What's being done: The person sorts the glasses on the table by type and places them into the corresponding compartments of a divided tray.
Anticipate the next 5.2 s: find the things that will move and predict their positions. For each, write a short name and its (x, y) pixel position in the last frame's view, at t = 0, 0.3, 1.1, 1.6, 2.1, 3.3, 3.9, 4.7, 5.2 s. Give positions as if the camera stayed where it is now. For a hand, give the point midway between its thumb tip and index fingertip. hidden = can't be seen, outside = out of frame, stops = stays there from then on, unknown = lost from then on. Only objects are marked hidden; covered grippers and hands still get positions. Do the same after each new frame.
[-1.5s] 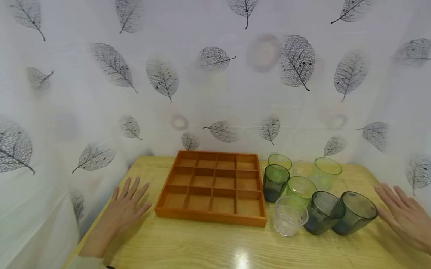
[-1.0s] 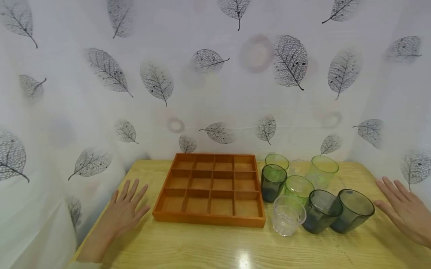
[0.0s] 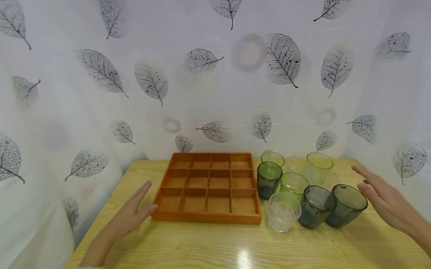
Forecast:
dark gray glass: (269, 180) (269, 180) (269, 180) (269, 180) (269, 180) (269, 179) (265, 169) (239, 159) (222, 152)
left hand: (154, 193) (158, 195) (161, 198) stops
right hand: (356, 174) (341, 170) (304, 166) (284, 168) (274, 170) (268, 171) (265, 158) (239, 147) (221, 140)

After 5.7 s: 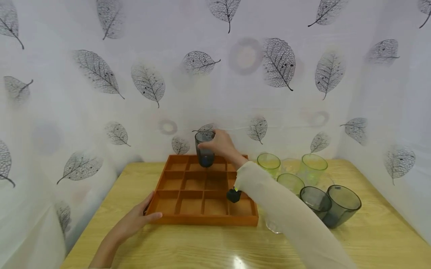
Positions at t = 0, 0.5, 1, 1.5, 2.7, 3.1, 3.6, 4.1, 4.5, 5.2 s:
dark gray glass: (205, 149) (198, 150) (197, 154) stops
right hand: (205, 137) (198, 139) (196, 144) (199, 143) (272, 160) (298, 170) (319, 183) (317, 194) (314, 197) (310, 202)

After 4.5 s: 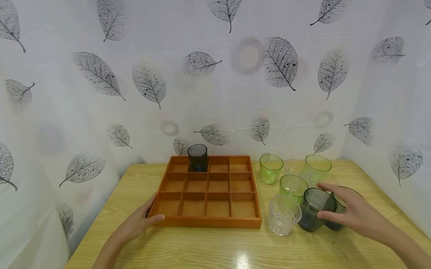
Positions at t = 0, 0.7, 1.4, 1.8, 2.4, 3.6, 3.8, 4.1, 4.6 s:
dark gray glass: (316, 210) (316, 211) (321, 195) (313, 183) (286, 166) (234, 153) (231, 151) (227, 150) (221, 152)
right hand: (318, 199) (314, 204) (320, 184) (313, 170) (284, 152) (232, 141) (228, 140) (224, 139) (219, 141)

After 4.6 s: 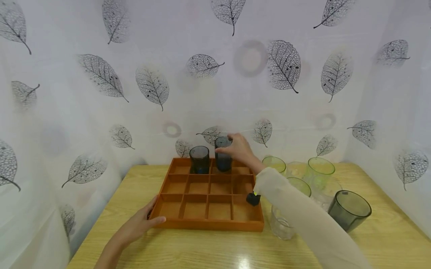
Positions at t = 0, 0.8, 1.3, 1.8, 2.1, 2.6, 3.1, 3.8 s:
right hand: (221, 143) (226, 145) (247, 148) (274, 157) (289, 163) (314, 173) (343, 183) (357, 198)

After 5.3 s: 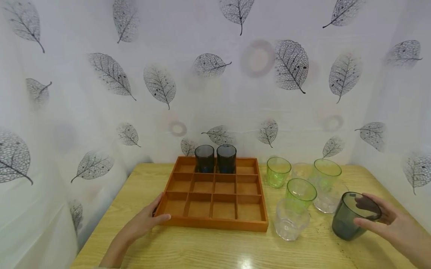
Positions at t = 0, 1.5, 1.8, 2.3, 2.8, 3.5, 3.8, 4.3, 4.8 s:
dark gray glass: (355, 216) (330, 179) (317, 169) (294, 156) (270, 151) (252, 150) (249, 152) (249, 155) (248, 159)
right hand: (359, 203) (334, 162) (321, 152) (295, 140) (270, 137) (253, 137) (250, 140) (248, 145) (247, 150)

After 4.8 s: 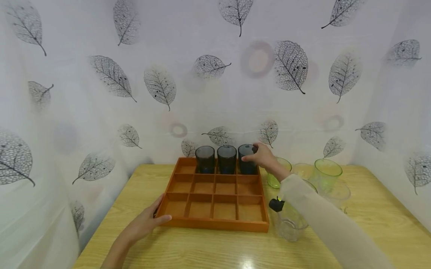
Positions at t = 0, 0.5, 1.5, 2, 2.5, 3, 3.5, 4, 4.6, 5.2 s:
right hand: (247, 150) (251, 146) (279, 163) (297, 178) (309, 192) (309, 204) (302, 214) stops

